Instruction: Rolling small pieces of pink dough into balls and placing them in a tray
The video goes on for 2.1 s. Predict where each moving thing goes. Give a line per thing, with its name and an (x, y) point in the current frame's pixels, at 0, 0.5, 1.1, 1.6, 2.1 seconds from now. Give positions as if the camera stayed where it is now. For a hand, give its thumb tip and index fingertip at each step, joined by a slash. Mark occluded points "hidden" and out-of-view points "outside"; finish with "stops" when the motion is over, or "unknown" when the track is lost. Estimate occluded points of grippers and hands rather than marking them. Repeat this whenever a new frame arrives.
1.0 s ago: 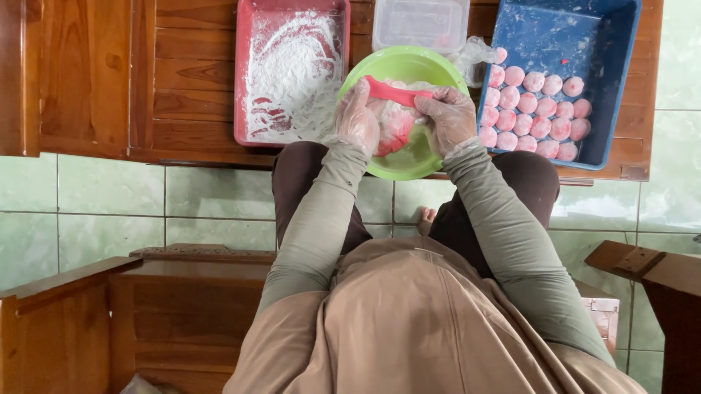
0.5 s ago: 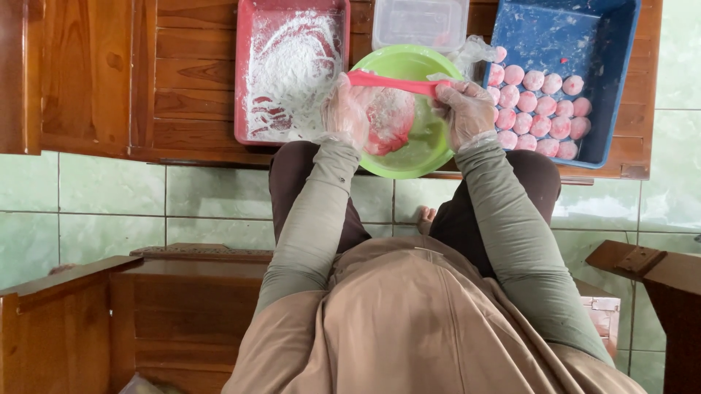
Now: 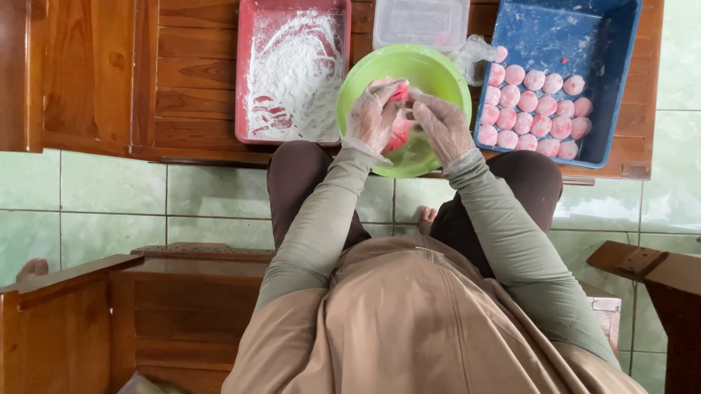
small piece of pink dough: (399, 93) (427, 109) (423, 106) (407, 96) (408, 97)
left hand: (409, 103)/(405, 77) (422, 129)/(421, 116) (418, 117)/(422, 115) (409, 94)/(402, 89) (405, 94)/(402, 102)
right hand: (417, 102)/(413, 90) (427, 99)/(430, 98) (427, 101)/(424, 91) (407, 100)/(422, 73) (405, 99)/(416, 92)

